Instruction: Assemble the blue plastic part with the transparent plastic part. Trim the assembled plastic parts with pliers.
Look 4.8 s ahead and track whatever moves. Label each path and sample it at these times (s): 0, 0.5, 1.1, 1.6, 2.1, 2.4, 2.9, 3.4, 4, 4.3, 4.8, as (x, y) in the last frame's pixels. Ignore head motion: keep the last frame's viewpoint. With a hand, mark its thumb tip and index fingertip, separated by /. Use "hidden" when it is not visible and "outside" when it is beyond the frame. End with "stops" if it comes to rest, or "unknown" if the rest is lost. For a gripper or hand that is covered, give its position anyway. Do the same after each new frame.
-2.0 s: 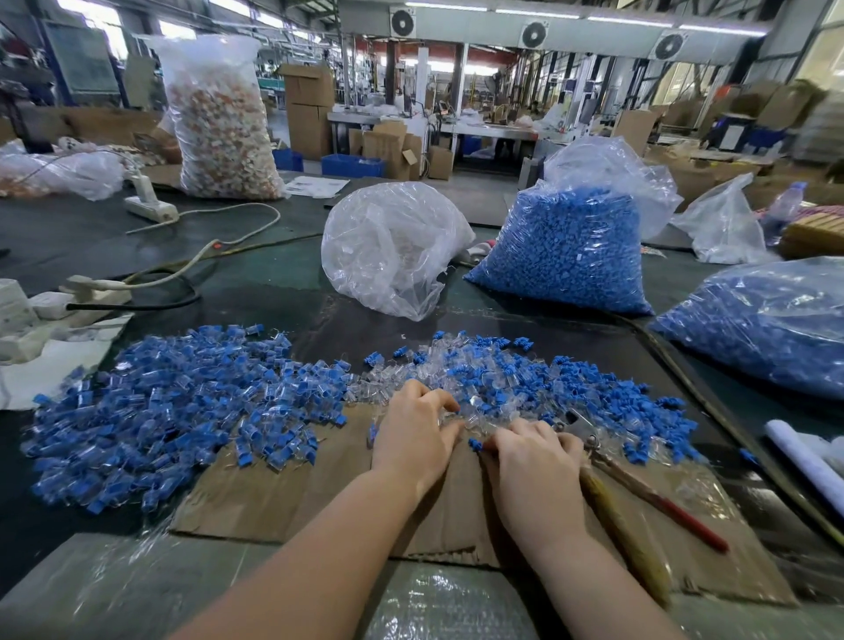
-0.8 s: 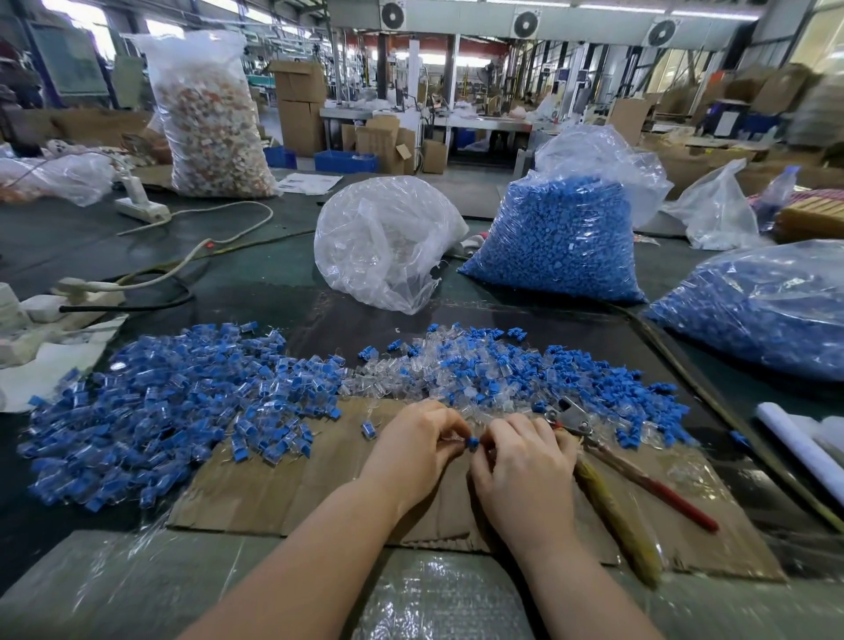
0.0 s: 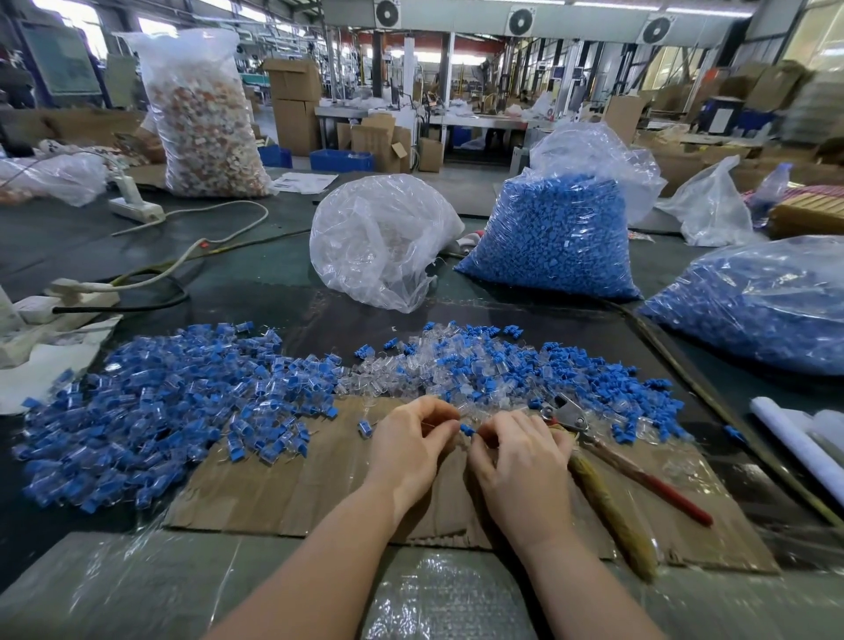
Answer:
pliers with red and yellow handles: (609, 474) (609, 474) (609, 474) (609, 474) (575, 437) (504, 444) (492, 447) (490, 447) (580, 442) (590, 457) (590, 457)
small blue plastic part: (467, 430) (462, 430) (463, 433) (456, 421) (449, 410) (446, 400) (439, 398) (442, 394) hidden hidden hidden
left hand: (456, 420)/(466, 415) (452, 421)/(460, 420) (453, 424)/(459, 423) (452, 420)/(450, 416) (449, 408)/(446, 405) (442, 397)/(441, 394) (433, 396)/(431, 393) (435, 391)/(432, 387) (329, 376)/(332, 360) (451, 418)/(458, 408) (558, 509)/(556, 476)
right hand: (476, 445)/(484, 448) (462, 437)/(467, 434) (459, 445)/(457, 431) (534, 423)/(570, 397) (550, 420)/(570, 437) (492, 411)/(503, 454) (483, 454)/(480, 461) (480, 432)/(486, 455) (555, 439)/(589, 397) (537, 421)/(555, 387) (550, 403)/(541, 398)

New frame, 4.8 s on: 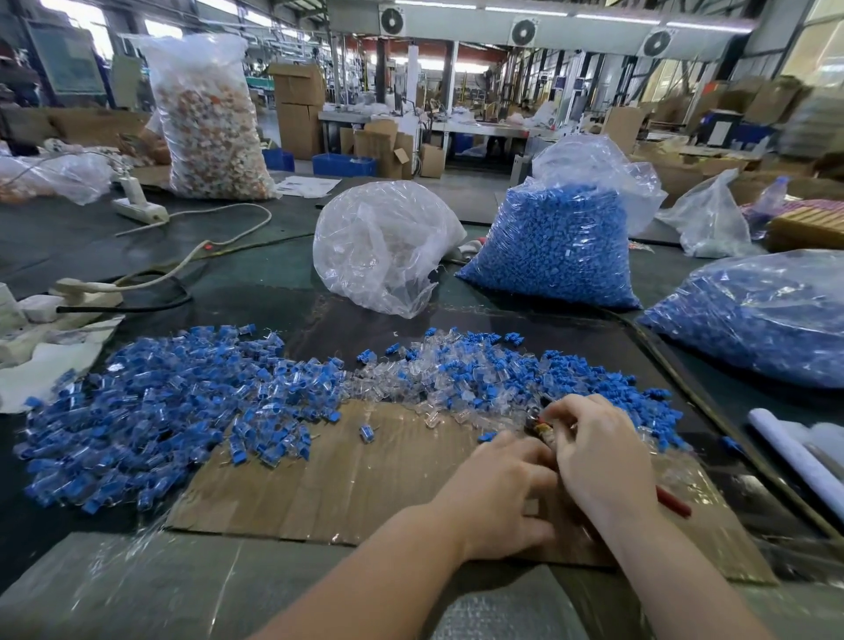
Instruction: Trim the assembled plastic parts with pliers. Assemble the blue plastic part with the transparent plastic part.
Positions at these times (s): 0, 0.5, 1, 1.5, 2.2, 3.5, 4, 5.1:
pliers with red and yellow handles: (600, 465) (600, 465) (600, 465) (600, 465) (600, 465) (600, 465) (600, 465) (513, 414)
small blue plastic part: (487, 435) (487, 435) (487, 435) hidden hidden (463, 434) (464, 435) hidden
left hand: (560, 518)/(558, 485) (598, 543)/(588, 505) (458, 424)/(458, 421) (454, 422)/(458, 419) (456, 427)/(462, 424) (452, 426)/(466, 425) (458, 430)/(465, 426) (449, 388)/(452, 387)
right hand: (553, 411)/(543, 406) (562, 404)/(550, 402) (490, 417)/(490, 414) (481, 414)/(476, 416) (489, 431)/(482, 422) (451, 441)/(455, 426) (448, 441)/(455, 430) (504, 414)/(518, 449)

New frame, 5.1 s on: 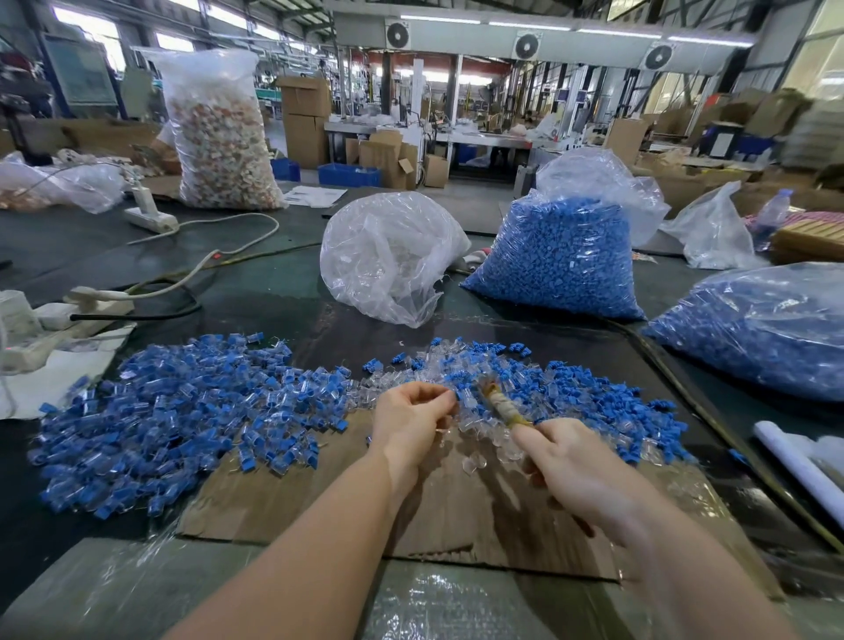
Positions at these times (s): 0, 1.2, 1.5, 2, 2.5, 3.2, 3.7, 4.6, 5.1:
pliers with red and yellow handles: (517, 425) (499, 440) (502, 445) (504, 451) (498, 438) (568, 467) (589, 482) stops
left hand: (454, 397)/(456, 397) (432, 387)/(434, 387) (437, 394)/(440, 395) (440, 395)/(443, 395) (434, 388)/(438, 386) (417, 400)/(421, 389) (475, 439)/(474, 421) (472, 429)/(469, 409) (463, 434)/(461, 411)
right hand: (508, 424)/(522, 459) (492, 457)/(486, 453) (486, 459)/(488, 463) (493, 469)/(493, 467) (477, 462)/(474, 456) (537, 461)/(575, 441) (567, 404)/(564, 397) (504, 366)/(500, 364) (484, 418)/(471, 398)

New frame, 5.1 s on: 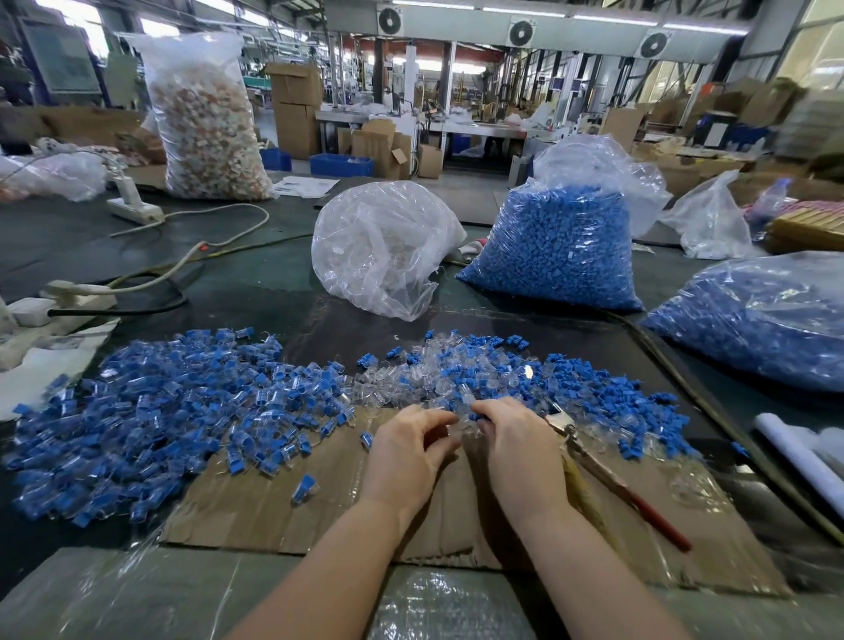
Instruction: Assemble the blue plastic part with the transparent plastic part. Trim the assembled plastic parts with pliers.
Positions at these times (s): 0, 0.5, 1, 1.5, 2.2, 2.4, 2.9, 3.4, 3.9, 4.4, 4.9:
pliers with red and yellow handles: (600, 483) (600, 483) (600, 483) (600, 483) (600, 483) (600, 483) (600, 483) (600, 483) (595, 469) (537, 463) (537, 468)
small blue plastic part: (472, 416) (462, 426) (462, 431) (458, 427) (457, 433) (457, 433) (458, 435) (456, 433) (455, 428) (466, 402) (462, 399)
left hand: (462, 432)/(460, 407) (452, 433)/(454, 409) (455, 436)/(460, 425) (447, 429)/(454, 424) (449, 429)/(454, 423) (453, 430)/(458, 424) (451, 431)/(459, 425) (451, 429)/(454, 424) (449, 426)/(452, 422) (457, 397)/(459, 395) (452, 396)/(456, 396)
right hand: (483, 414)/(470, 394) (474, 428)/(467, 423) (470, 431)/(467, 425) (459, 435)/(458, 429) (456, 439)/(463, 443) (454, 439)/(464, 446) (454, 440)/(454, 428) (502, 420)/(527, 400) (564, 465)/(595, 472) (502, 450)/(514, 473) (515, 473)/(516, 470)

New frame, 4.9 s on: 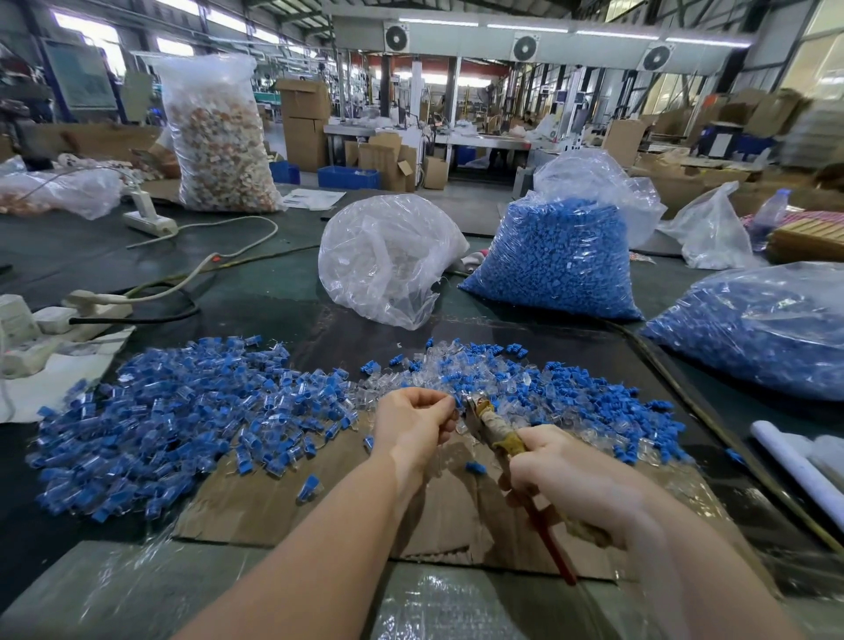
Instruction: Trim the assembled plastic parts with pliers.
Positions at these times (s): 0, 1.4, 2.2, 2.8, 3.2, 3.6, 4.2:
pliers with red and yellow handles: (510, 455) (508, 451) (512, 453) (512, 454) (508, 454) (507, 455) (579, 449)
left hand: (450, 401)/(454, 401) (449, 392)/(454, 394) (449, 401)/(454, 405) (449, 403)/(454, 406) (450, 403)/(453, 406) (448, 406)/(453, 408) (318, 381)/(324, 371)
right hand: (508, 474)/(509, 471) (505, 461)/(506, 462) (504, 469)/(503, 473) (499, 454)/(510, 472) (500, 461)/(511, 474) (494, 450)/(503, 469) (554, 451)/(584, 420)

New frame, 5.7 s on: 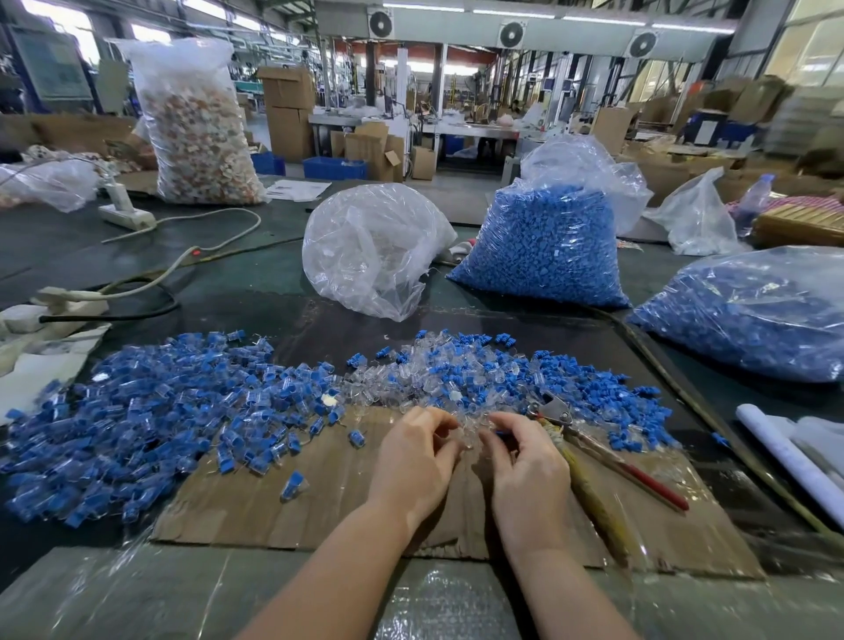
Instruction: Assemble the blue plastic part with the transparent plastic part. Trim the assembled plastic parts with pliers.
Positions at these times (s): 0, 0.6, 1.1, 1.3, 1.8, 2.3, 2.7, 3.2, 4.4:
pliers with red and yellow handles: (593, 468) (593, 468) (593, 468) (593, 468) (593, 468) (593, 468) (593, 468) (581, 451) (475, 444)
small blue plastic part: hidden (473, 431) (472, 430) (468, 429) (465, 437) (462, 442) (462, 439) (454, 421) (421, 399)
left hand: (461, 429)/(462, 413) (467, 450)/(462, 438) (457, 439)/(457, 439) (456, 435)/(454, 433) (460, 438)/(467, 434) (451, 430)/(464, 430) (457, 433)/(461, 430) (446, 418)/(450, 415) (414, 391)/(419, 393)
right hand: (486, 430)/(483, 413) (486, 439)/(474, 424) (478, 432)/(474, 435) (474, 434)/(473, 437) (463, 438)/(468, 450) (451, 446)/(450, 427) (458, 441)/(464, 412) (554, 448)/(598, 423) (474, 466)/(465, 469)

